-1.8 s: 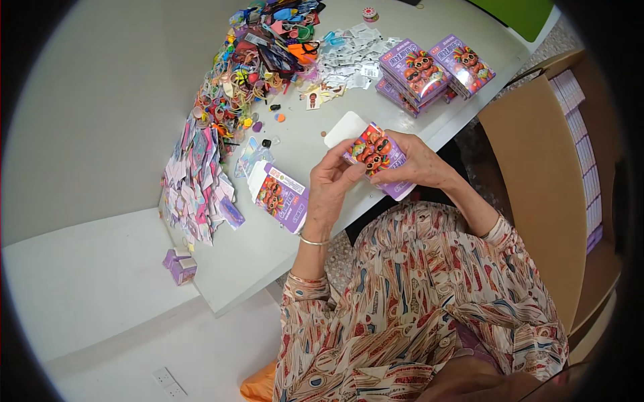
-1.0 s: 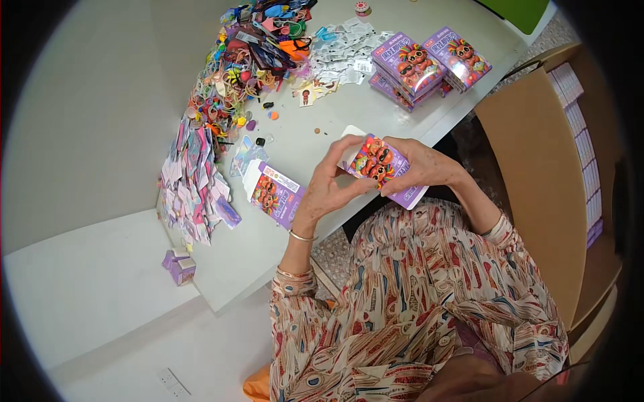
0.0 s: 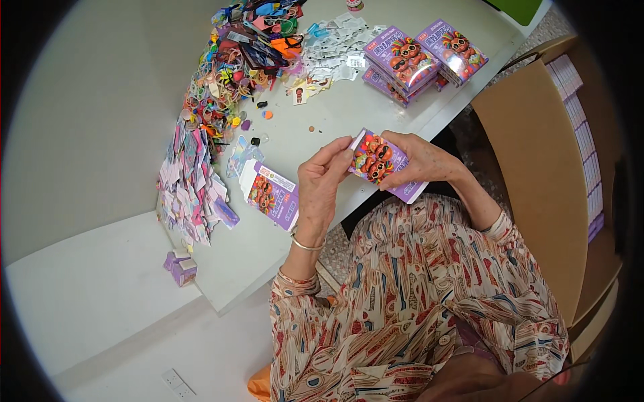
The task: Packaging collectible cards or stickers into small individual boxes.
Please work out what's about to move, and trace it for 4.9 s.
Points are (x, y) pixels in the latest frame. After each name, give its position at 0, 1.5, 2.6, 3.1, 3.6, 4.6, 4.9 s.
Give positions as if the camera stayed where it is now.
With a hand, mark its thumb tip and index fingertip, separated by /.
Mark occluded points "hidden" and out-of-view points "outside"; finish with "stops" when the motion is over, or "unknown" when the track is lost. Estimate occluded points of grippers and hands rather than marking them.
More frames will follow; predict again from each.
purple cartoon box: (384, 163) (377, 135) (370, 135) (369, 137) (370, 129) (378, 136) (384, 141)
left hand: (349, 152)/(351, 139) (327, 121)/(326, 116) (300, 83)/(291, 78) (356, 73)/(352, 61) (311, 73)/(313, 74) (294, 95)/(282, 96) (297, 96)/(285, 94)
right hand: (383, 190)/(382, 158) (373, 164)/(383, 110) (377, 161)/(383, 111) (377, 160)/(381, 115) (375, 156)/(385, 109) (374, 165)/(382, 107) (377, 166)/(387, 110)

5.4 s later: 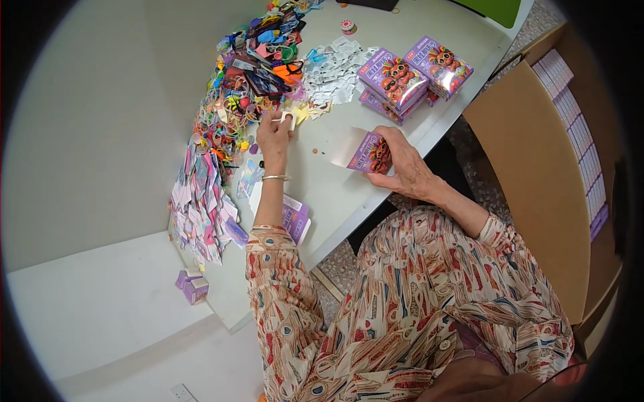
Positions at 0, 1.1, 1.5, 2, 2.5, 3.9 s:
purple cartoon box: (369, 154) (375, 151) (373, 143) (372, 146) (373, 141) (358, 146)
white doll picture card: (288, 121) (354, 146) (352, 135) (346, 136) hidden hidden
left hand: (289, 119)/(282, 118) (343, 97)/(335, 92) (322, 109)/(320, 104) (346, 142)/(349, 136) (285, 140)/(284, 133) (252, 146)/(250, 145)
right hand: (372, 174)/(375, 131) (371, 172)/(376, 127) (371, 166)/(379, 121) (373, 166)/(377, 123) (372, 163)/(379, 118) (363, 169)/(368, 121)

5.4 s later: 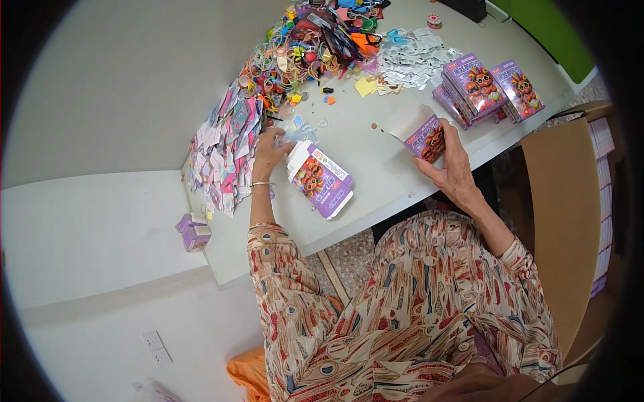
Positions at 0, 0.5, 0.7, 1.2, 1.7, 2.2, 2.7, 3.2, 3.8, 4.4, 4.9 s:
purple cartoon box: (426, 139) (425, 139) (426, 139) (424, 140) (419, 137) (419, 138) (419, 140) (425, 146) (425, 146) (424, 152) (428, 153)
translucent blue sticker sheet: (298, 132) (301, 133) (299, 113) (361, 95) (433, 103) (439, 118) (426, 119) hidden hidden hidden hidden
translucent blue sticker sheet: hidden hidden (299, 115) (354, 99) (358, 97) stops
left hand: (292, 142)/(281, 131) (289, 131)/(284, 132) (287, 110)/(284, 112) (339, 90)/(340, 86) (379, 98)/(382, 90) (391, 122)/(400, 110) (388, 134)/(387, 115) (405, 151)/(402, 127) (412, 154)/(413, 137) (407, 147)/(406, 133) (413, 166)/(418, 135)
right hand: (418, 160)/(440, 118) (418, 160)/(440, 118) (418, 160)/(441, 118) (416, 161)/(439, 120) (414, 160)/(437, 119) (415, 159)/(436, 120) (413, 161)/(436, 120) (416, 168)/(436, 114) stops

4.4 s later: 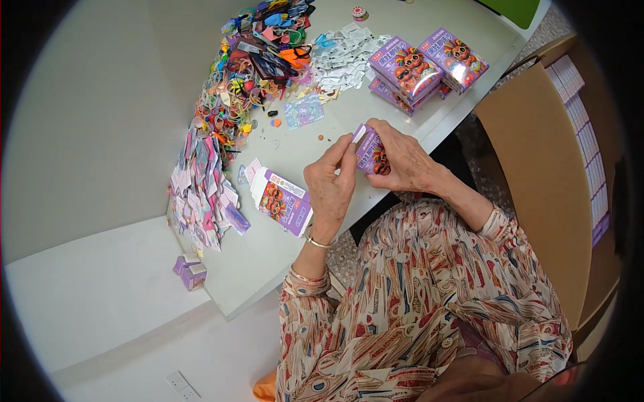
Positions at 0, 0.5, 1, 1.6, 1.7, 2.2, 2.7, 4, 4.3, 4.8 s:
purple cartoon box: (371, 152) (375, 152) (352, 118) (404, 60) stops
purple cartoon box: (282, 201) (282, 201) (282, 201) (282, 201) (282, 201) (285, 201) (333, 160) (370, 167) (370, 164) (374, 169)
left hand: (353, 152)/(350, 138) (364, 168)/(360, 138) (327, 117)/(323, 102) (288, 98)/(285, 92) (257, 137)/(252, 132) (301, 211)/(267, 187) (336, 146)/(327, 147) (364, 188)/(349, 137) (369, 182)/(350, 137) (345, 157)/(349, 145)
right hand: (373, 174)/(369, 121) (369, 172)/(369, 120) (369, 182)/(387, 105) (377, 159)/(378, 118) (378, 158)/(378, 119) (376, 159)/(375, 121) (346, 188)/(352, 123) (374, 194)/(363, 165) (374, 191)/(361, 160) (376, 194)/(366, 162)

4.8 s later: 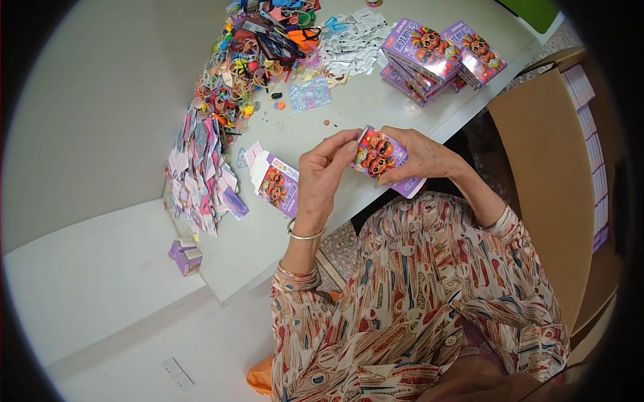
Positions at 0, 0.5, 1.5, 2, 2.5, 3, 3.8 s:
purple cartoon box: (384, 159) (386, 162) (385, 134) (386, 131) (381, 126) stops
translucent blue sticker sheet: (310, 94) (310, 94) (310, 94) (305, 91) (349, 119) (360, 117) (368, 119)
left hand: (354, 145)/(358, 132) (355, 160)/(359, 138) (316, 102)/(297, 97) (295, 96)/(283, 97) (322, 125)/(320, 116) (335, 117)/(336, 108) (343, 119)/(343, 109)
right hand: (383, 184)/(374, 151) (383, 187)/(380, 156) (382, 155)/(395, 106) (385, 156)/(399, 105) (379, 151)/(392, 104) stops

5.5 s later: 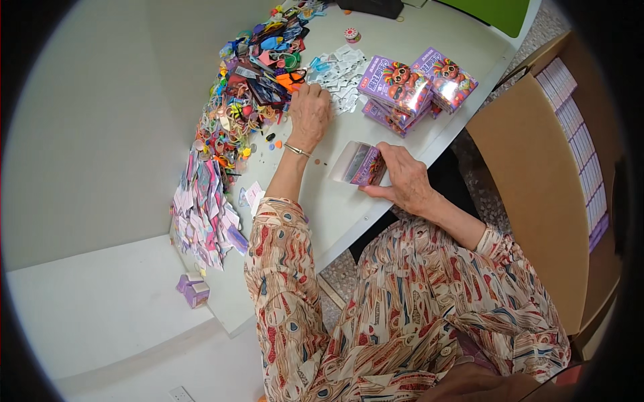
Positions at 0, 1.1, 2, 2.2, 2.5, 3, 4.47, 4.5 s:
purple cartoon box: (363, 165) (361, 163) (362, 163) (377, 162) (392, 155) (395, 174) (383, 181) (382, 181)
small clear packet: hidden hidden (299, 109) (301, 120) (342, 162) (344, 166) (374, 190) (373, 191)
small white sachet: hidden hidden (319, 123) (343, 169) (343, 169) hidden hidden hidden
left hand: (326, 101)/(327, 97) (333, 95)/(332, 92) (292, 116)/(294, 110) (296, 129)/(298, 123) (333, 166)/(332, 161) (341, 171)/(339, 164) (359, 203)/(361, 191) (359, 202)/(360, 190)
right hand: (369, 189)/(381, 144) (366, 187)/(379, 142) (365, 187)/(377, 140) (374, 189)/(388, 140) (389, 179)/(403, 131) (390, 188)/(402, 143) (385, 199)/(392, 156) (385, 199)/(392, 157)

